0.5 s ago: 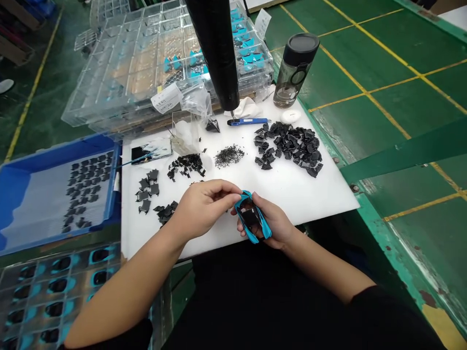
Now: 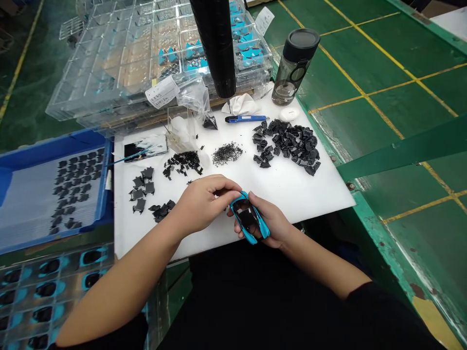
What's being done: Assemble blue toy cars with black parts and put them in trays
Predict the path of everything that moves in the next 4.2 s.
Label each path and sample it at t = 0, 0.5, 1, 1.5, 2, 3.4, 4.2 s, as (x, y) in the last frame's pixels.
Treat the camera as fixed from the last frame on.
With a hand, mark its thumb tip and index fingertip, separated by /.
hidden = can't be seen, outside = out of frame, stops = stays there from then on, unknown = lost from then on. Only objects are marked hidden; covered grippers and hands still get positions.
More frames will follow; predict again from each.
blue toy car body with black parts: (249, 218) (247, 219) (242, 222) (236, 222) (245, 208) (245, 209) (243, 212)
left hand: (238, 193)/(241, 196) (234, 193)/(233, 191) (234, 200)/(231, 201) (229, 198)/(225, 200) (168, 185)/(168, 186) (184, 192)/(184, 188) (227, 206)/(235, 200)
right hand: (246, 190)/(232, 204) (244, 190)/(228, 208) (237, 193)/(223, 211) (230, 193)/(217, 211) (242, 183)/(224, 189) (244, 183)/(224, 189) (240, 187)/(223, 202)

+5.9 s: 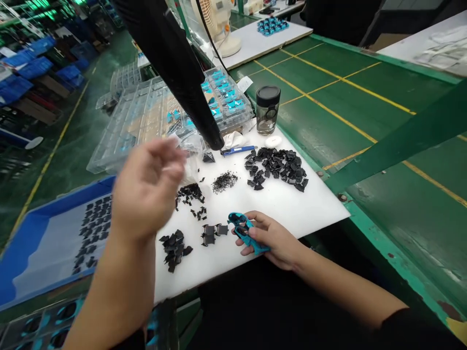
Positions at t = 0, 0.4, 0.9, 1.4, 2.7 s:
blue toy car body with black parts: (247, 233) (247, 225) (244, 222) (244, 221) (242, 224)
black hanging electric screwdriver: (171, 60) (156, 98) (130, 162) hidden (158, 163)
right hand: (246, 230)/(242, 222) (249, 212)/(240, 216) (246, 208)/(236, 213) (246, 208)/(235, 212) (243, 209)/(234, 211)

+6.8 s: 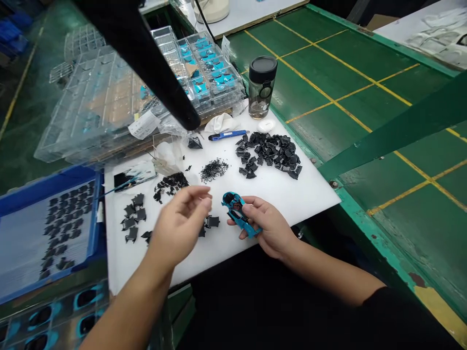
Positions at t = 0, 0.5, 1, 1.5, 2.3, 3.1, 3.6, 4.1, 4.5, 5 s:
blue toy car body with black parts: (241, 214) (238, 210) (229, 208) (259, 208) (257, 211) (237, 221) (239, 220) (235, 231) (232, 232) (237, 224)
left hand: (212, 198)/(207, 191) (228, 195)/(225, 204) (211, 204)/(209, 206) (243, 191)/(240, 199) (220, 201)/(224, 198) (224, 224)/(232, 217) (220, 225)/(231, 212) (221, 241)/(221, 204) (221, 242)/(220, 207) (229, 228)/(226, 197)
right hand: (241, 205)/(238, 202) (236, 222)/(227, 199) (240, 242)/(237, 186) (252, 222)/(243, 197) (248, 220)/(247, 203) (229, 238)/(227, 212) (230, 236)/(228, 213) (232, 249)/(231, 212) (231, 250)/(222, 231) (233, 240)/(227, 222)

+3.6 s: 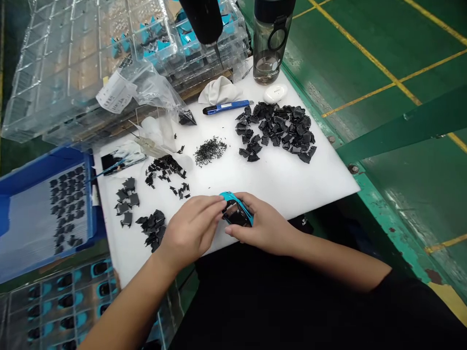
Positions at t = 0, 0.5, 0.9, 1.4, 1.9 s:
blue toy car body with black parts: (236, 210) (232, 224) (228, 225) (233, 217) (245, 209)
left hand: (216, 215)/(227, 202) (216, 233)/(215, 193) (216, 234)/(214, 196) (224, 221)/(221, 186) unknown
right hand: (226, 229)/(225, 201) (227, 244)/(227, 202) (227, 243)/(217, 224) (228, 234)/(222, 214) (248, 195)/(238, 197)

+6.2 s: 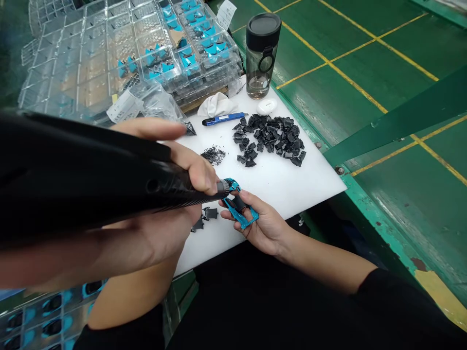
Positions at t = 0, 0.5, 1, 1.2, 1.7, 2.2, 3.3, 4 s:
blue toy car body with black parts: (239, 203) (242, 205) (239, 212) (238, 216) (233, 227) (229, 233) (227, 231) (230, 236)
right hand: (237, 191)/(230, 193) (239, 216)/(237, 193) (243, 223)/(236, 208) (243, 225)/(234, 209) (237, 237)/(227, 214) (231, 245)/(221, 219) (229, 226)/(224, 224) (232, 226)/(224, 227)

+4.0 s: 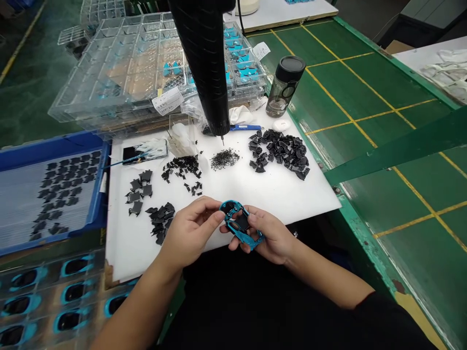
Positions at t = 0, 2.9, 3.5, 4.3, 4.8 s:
blue toy car body shell: hidden hidden (257, 200) (240, 204) (232, 209)
flat black plastic car panel: (203, 215) (203, 215) (203, 215) (191, 214) (226, 214)
right hand: (247, 214)/(234, 218) (190, 286)/(165, 254) (261, 189)/(241, 189) (244, 183)/(233, 189) (238, 195)/(222, 198)

